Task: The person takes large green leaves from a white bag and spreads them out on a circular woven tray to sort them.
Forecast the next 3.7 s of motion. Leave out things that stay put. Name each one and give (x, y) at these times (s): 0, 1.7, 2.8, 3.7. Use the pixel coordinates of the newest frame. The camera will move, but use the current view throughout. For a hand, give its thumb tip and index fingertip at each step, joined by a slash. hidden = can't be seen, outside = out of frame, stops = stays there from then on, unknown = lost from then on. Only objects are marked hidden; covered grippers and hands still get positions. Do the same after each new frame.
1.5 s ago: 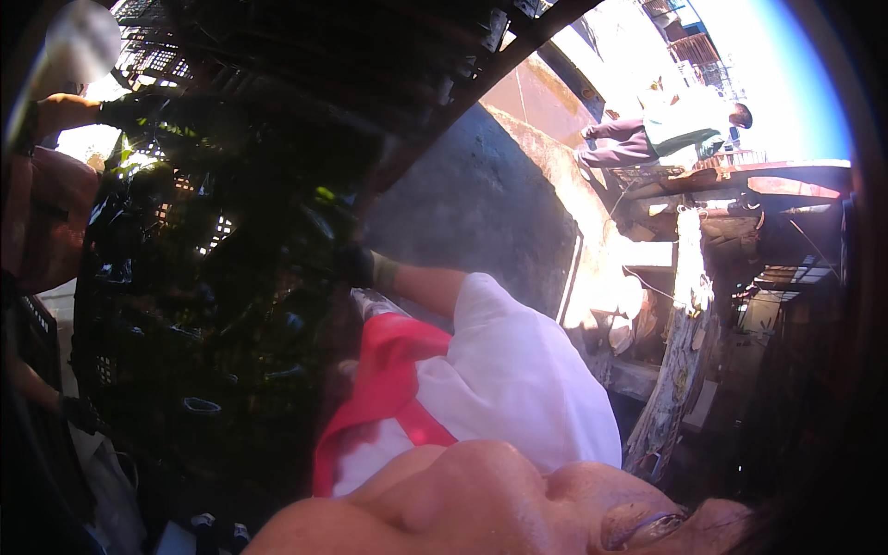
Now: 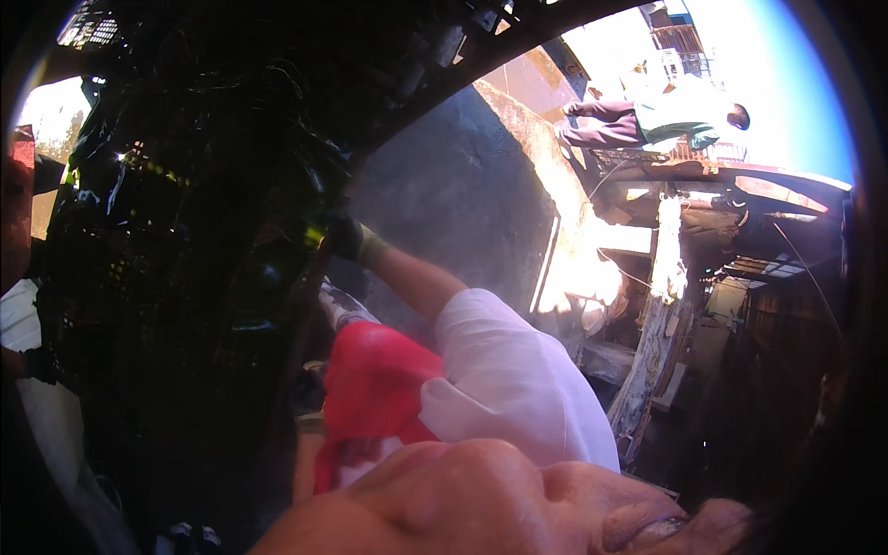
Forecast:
left hand: (297, 363)/(300, 352) (224, 422)/(222, 415) (154, 543)/(148, 536) unknown
right hand: (324, 236)/(312, 227) (272, 247)/(267, 240) unknown

